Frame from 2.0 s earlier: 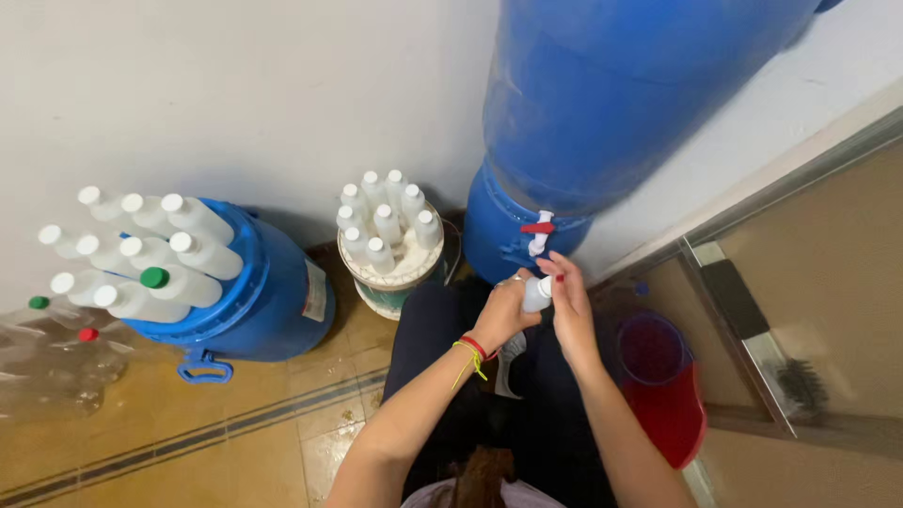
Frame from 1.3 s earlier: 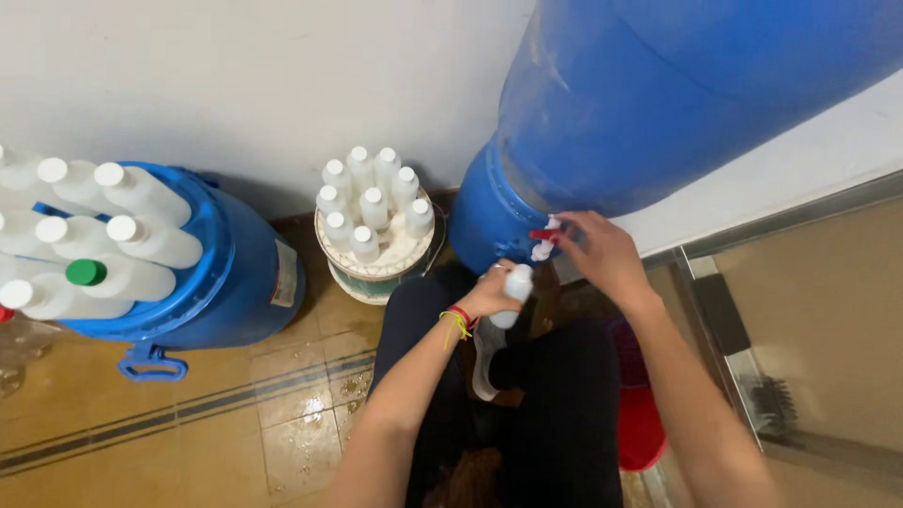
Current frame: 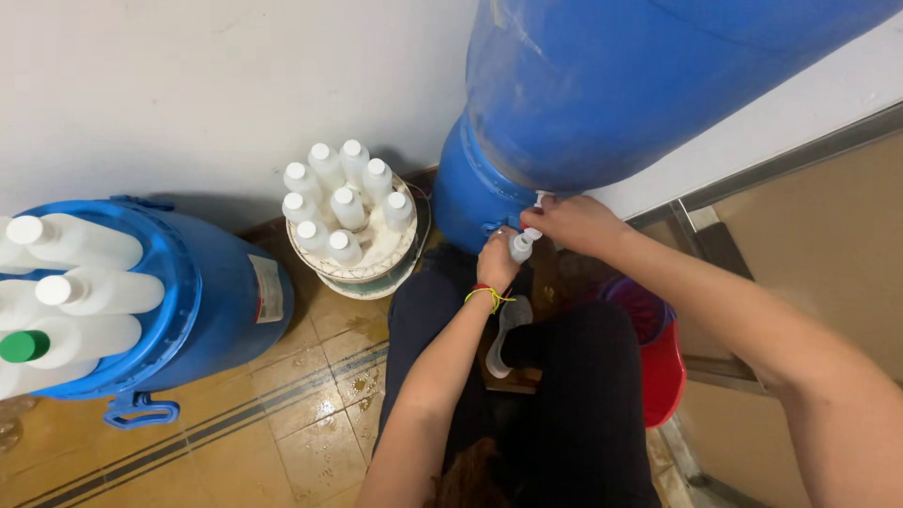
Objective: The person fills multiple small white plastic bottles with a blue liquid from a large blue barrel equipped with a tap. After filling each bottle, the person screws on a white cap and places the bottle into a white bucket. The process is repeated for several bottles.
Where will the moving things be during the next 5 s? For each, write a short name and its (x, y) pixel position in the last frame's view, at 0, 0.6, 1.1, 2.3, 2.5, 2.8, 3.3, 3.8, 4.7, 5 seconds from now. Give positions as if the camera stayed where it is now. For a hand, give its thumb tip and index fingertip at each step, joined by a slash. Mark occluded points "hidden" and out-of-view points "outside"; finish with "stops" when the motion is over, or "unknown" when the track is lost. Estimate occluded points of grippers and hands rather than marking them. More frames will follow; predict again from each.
right hand: (544, 222)/(536, 214) (550, 218)/(540, 216) (552, 220)/(539, 220) (570, 258)/(568, 250) (571, 258)/(569, 250) (570, 261)/(566, 252) (570, 259)/(568, 252) (565, 232)/(574, 197) (541, 224)/(546, 216) (538, 227)/(547, 214)

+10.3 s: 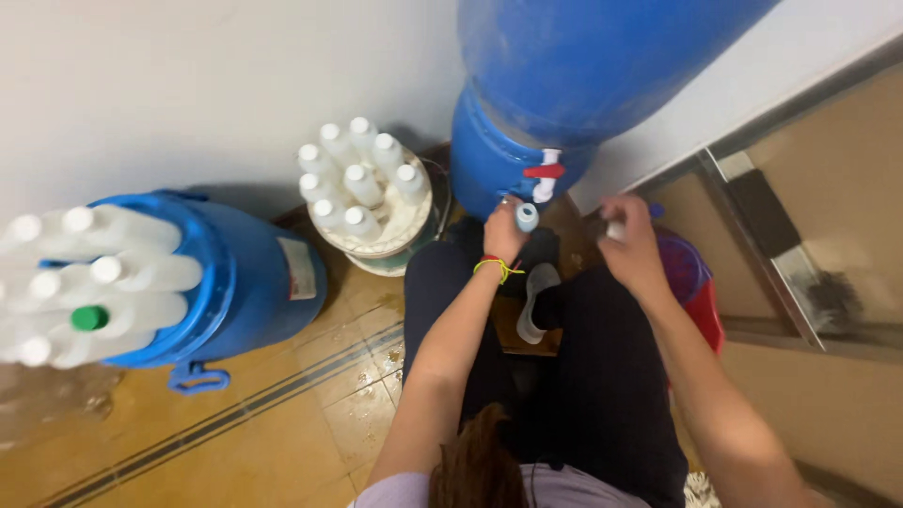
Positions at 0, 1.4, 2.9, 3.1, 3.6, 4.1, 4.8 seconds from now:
small white plastic bottle: (525, 219) (558, 276) (404, 237) (407, 233) (411, 191) (412, 189) (405, 189)
small white plastic bottle: (411, 183) (411, 183) (407, 193) (407, 195) (452, 199) (456, 212) (465, 214)
white bottle cap: (615, 230) (580, 288) (408, 231) (406, 227) (412, 185) hidden hidden
left hand: (524, 232)/(517, 206) (576, 307)/(569, 259) (413, 255)/(396, 216) (406, 251)/(397, 218) (404, 199)/(405, 177) (399, 195)/(402, 177) (417, 213)/(409, 166)
right hand: (600, 240)/(602, 209) (557, 295)/(590, 262) (408, 194)/(398, 176) (415, 199)/(396, 184) (458, 201)/(455, 187) (464, 216)/(460, 198) (470, 209)/(472, 193)

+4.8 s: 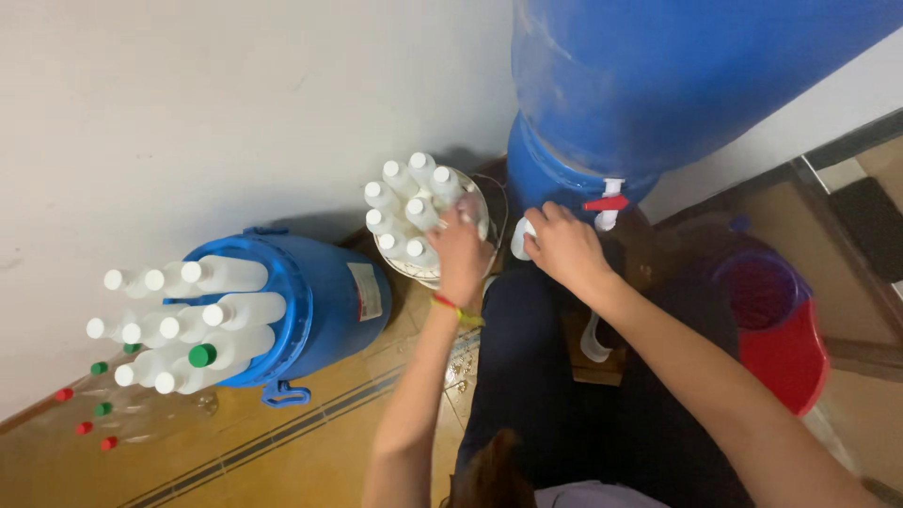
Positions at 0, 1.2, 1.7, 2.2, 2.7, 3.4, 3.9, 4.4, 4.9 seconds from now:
small white plastic bottle: (525, 238) (655, 332) (609, 277) (587, 237) stops
left hand: (477, 244)/(468, 199) (657, 347)/(638, 313) (625, 307)/(616, 260) (579, 257)/(570, 227) (583, 240)/(577, 218) stops
right hand: (530, 239)/(532, 222) (692, 300)/(661, 274) (609, 241)/(612, 206) (618, 205)/(602, 195) (613, 203)/(604, 197) (616, 202)/(607, 200) (625, 204)/(607, 204) stops

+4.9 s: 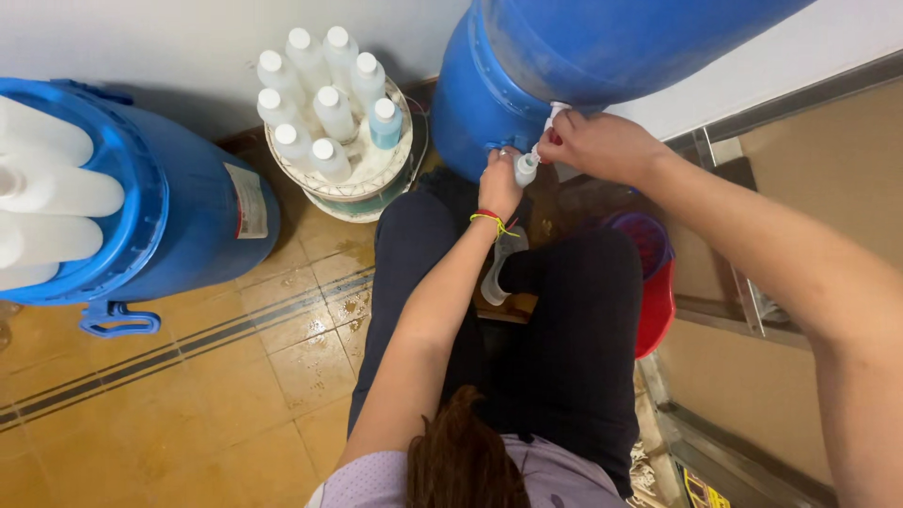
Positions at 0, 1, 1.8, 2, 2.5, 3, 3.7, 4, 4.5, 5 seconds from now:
red tap handle: (552, 137) (543, 148) (543, 149) (540, 150) (540, 150) (540, 148) (539, 135) (538, 127) (539, 122) (546, 128)
right hand: (571, 145)/(556, 136) (560, 134)/(559, 121) (556, 137)/(556, 128) (556, 136)/(555, 127) (566, 138)/(562, 136) (565, 139)/(561, 133) (559, 141)/(557, 122) (543, 142)/(562, 124) (552, 136)/(563, 123) (556, 141)/(565, 126)

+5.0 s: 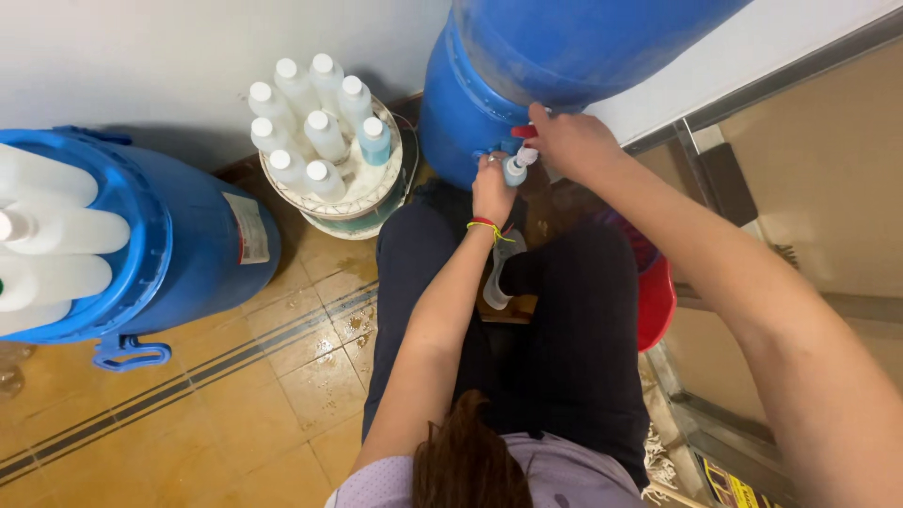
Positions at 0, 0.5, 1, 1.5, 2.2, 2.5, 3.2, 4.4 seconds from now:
small white plastic bottle: (514, 171) (506, 195) (518, 255) stops
white bottle cap: hidden (596, 237) (542, 253) (536, 267) (532, 259) stops
left hand: (507, 180)/(504, 164) (501, 197)/(500, 179) (532, 273)/(524, 231) (540, 280)/(533, 233) (534, 273)/(529, 231) stops
right hand: (535, 143)/(543, 127) (591, 249)/(583, 218) (533, 258)/(527, 239) (555, 266)/(532, 267) (541, 264)/(537, 254) (541, 260)/(540, 246) (551, 258)/(536, 258) (541, 265)/(547, 247)

